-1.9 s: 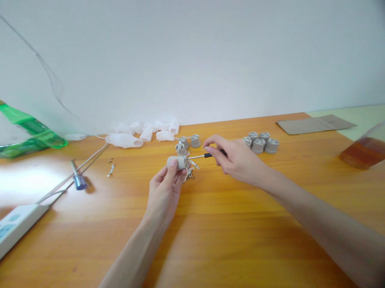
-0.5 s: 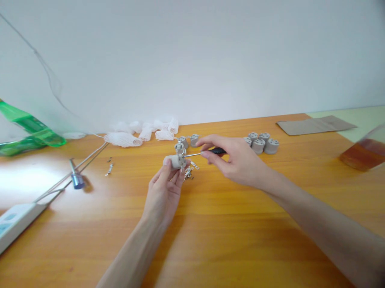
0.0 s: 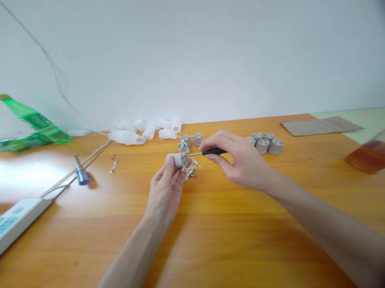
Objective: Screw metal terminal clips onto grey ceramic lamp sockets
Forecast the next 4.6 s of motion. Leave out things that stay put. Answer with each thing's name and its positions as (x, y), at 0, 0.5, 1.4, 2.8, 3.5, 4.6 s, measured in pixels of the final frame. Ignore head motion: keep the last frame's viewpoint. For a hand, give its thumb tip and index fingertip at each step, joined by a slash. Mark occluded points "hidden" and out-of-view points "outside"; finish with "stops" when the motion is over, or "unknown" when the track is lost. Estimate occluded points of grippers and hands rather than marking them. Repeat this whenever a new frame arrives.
small black-handled screwdriver: (206, 152) (209, 152) (219, 144) (220, 157) (221, 151) (224, 148)
grey ceramic lamp socket: (175, 161) (178, 162) (179, 162) (194, 167) (198, 165) (192, 147)
left hand: (176, 156)/(181, 157) (177, 157)/(183, 158) (181, 157)/(185, 160) (189, 163)/(198, 158) (209, 167)/(197, 155) (193, 149)/(195, 137)
right hand: (211, 155)/(201, 153) (213, 154)/(202, 154) (215, 140)/(218, 141) (219, 153)/(219, 151) (222, 152)/(220, 151) (224, 146)/(223, 147)

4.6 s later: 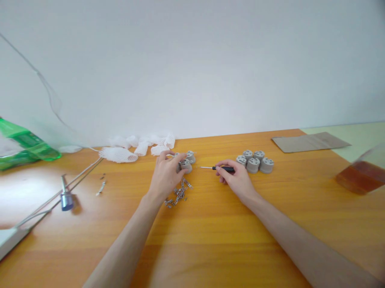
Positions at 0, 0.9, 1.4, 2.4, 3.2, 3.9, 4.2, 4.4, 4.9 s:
small black-handled screwdriver: (217, 168) (255, 138) (274, 149) (227, 171) (212, 172) (198, 188) (204, 177) (200, 184) (201, 186)
grey ceramic lamp socket: (241, 161) (241, 161) (240, 160) (198, 186) (179, 181) (169, 195) (183, 202) (188, 206) (189, 207)
left hand: (186, 169)/(188, 156) (222, 187)/(225, 183) (245, 167)/(247, 157) (196, 196)/(192, 177) (175, 179)/(174, 173) (181, 202)/(174, 186) (192, 215)/(188, 200) (196, 222)/(188, 212) (188, 217)/(193, 209)
right hand: (216, 167)/(216, 167) (249, 128)/(245, 140) (264, 162)/(273, 158) (224, 156)/(224, 169) (213, 170)/(212, 170) (197, 187)/(196, 186) (206, 175)/(203, 174) (202, 181)/(199, 180) (202, 184)/(198, 184)

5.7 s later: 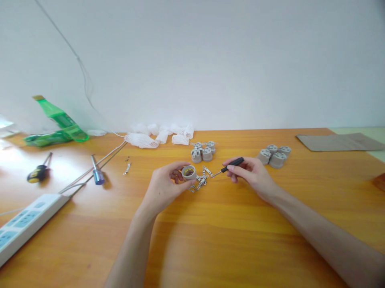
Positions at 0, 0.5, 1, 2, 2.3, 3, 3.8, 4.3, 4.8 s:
small black-handled screwdriver: (226, 168) (211, 186) (215, 180) (238, 159) (237, 161) (229, 157) (215, 156) (247, 153) (252, 151)
grey ceramic lamp socket: (189, 173) (184, 170) (187, 172) (211, 186) (212, 187) (211, 187) (187, 162) (201, 167) (221, 188)
metal terminal clip: (208, 170) (208, 170) (208, 170) (208, 170) (208, 170) (208, 170) (208, 156) (226, 153) (230, 150)
left hand: (195, 179)/(192, 167) (190, 177)/(186, 164) (190, 179)/(190, 166) (217, 196)/(210, 184) (216, 197)/(213, 185) (216, 196)/(214, 194) (180, 154)/(188, 162) (211, 173)/(208, 172) (222, 196)/(223, 191)
right hand: (227, 167)/(224, 166) (212, 192)/(204, 187) (216, 186)/(209, 181) (239, 157)/(237, 157) (236, 161)/(234, 160) (219, 162)/(225, 167) (217, 167)/(213, 163) (230, 164)/(244, 156) (232, 158)/(247, 153)

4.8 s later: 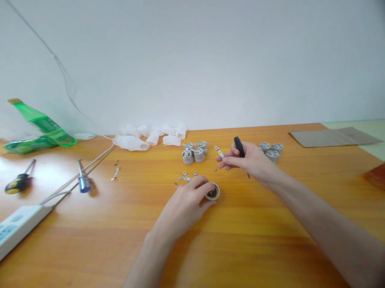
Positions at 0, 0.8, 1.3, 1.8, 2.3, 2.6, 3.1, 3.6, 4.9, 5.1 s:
small black-handled screwdriver: (242, 153) (255, 140) (238, 154) (261, 139) (261, 139) (263, 138) (266, 139) (269, 139) (240, 165) (237, 165)
grey ceramic lamp socket: (212, 192) (204, 177) (195, 170) (199, 174) (219, 192) (219, 191) (217, 190) (221, 196) (203, 180) (203, 180)
metal terminal clip: (220, 152) (221, 158) (197, 172) (222, 146) (225, 145) (226, 146) (229, 149) (235, 148) (205, 184) (204, 186)
left hand: (213, 200)/(215, 195) (207, 173)/(209, 181) (189, 162)/(198, 163) (201, 172)/(205, 176) (225, 201)/(224, 196) (225, 202)/(222, 197) (225, 200)/(221, 197) (219, 201)/(224, 195) (196, 174)/(205, 174) (197, 174)/(206, 174)
right hand: (221, 160)/(237, 155) (224, 145)/(249, 146) (208, 160)/(232, 158) (231, 138)/(256, 141) (235, 140)/(257, 140) (234, 140)/(257, 139) (237, 141)/(259, 141) (243, 140)/(264, 141) (213, 173)/(234, 168) (211, 174)/(233, 169)

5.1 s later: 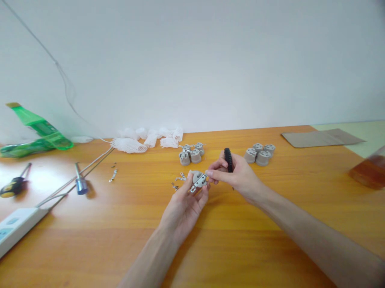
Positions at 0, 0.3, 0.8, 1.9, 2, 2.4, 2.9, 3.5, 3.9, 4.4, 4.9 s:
small black-handled screwdriver: (230, 164) (230, 164) (226, 164) (238, 153) (237, 153) (236, 154) (229, 161) (217, 167) (216, 167) (224, 163) (227, 164)
tiny screw: (212, 171) (212, 171) (212, 171) hidden hidden (210, 173) (207, 178) (205, 179) (205, 178) (206, 178) (208, 182)
left hand: (193, 174)/(202, 173) (192, 174)/(202, 173) (187, 175)/(194, 175) (189, 175)/(195, 177) (189, 175)/(196, 176) (189, 175)/(197, 176) (190, 175)/(198, 176) (192, 174)/(199, 174) (194, 176)/(200, 175) (194, 176)/(199, 175) (196, 177)/(204, 177)
right hand: (206, 172)/(226, 168) (206, 171)/(225, 170) (222, 171)/(221, 170) (217, 167)/(234, 161) (215, 168)/(233, 161) (214, 171)/(233, 166) (213, 175)/(215, 175) (212, 175)/(209, 176) (212, 175)/(212, 177) (210, 176)/(215, 176) (210, 180)/(215, 178)

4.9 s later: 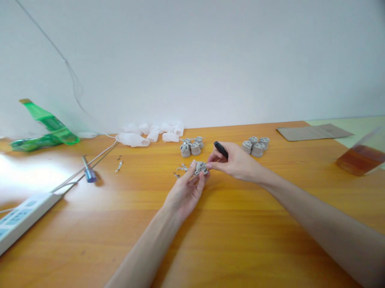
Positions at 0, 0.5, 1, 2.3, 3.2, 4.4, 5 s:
small black-handled screwdriver: (223, 151) (226, 144) (220, 145) (211, 158) (205, 153) stops
grey ceramic lamp socket: (199, 168) (198, 168) (192, 166) (190, 164) (183, 162) stops
metal terminal clip: (202, 168) (200, 167) (193, 166) (191, 164) stops
left hand: (195, 165)/(202, 163) (191, 164)/(199, 163) (184, 163)/(191, 161) (182, 162)/(190, 160) (181, 160)/(185, 157) stops
right hand: (207, 165)/(212, 164) (209, 141)/(213, 152) (213, 138)/(213, 148) (209, 163)/(199, 162) (208, 156)/(199, 153) (209, 153)/(200, 151) (209, 150)/(202, 147)

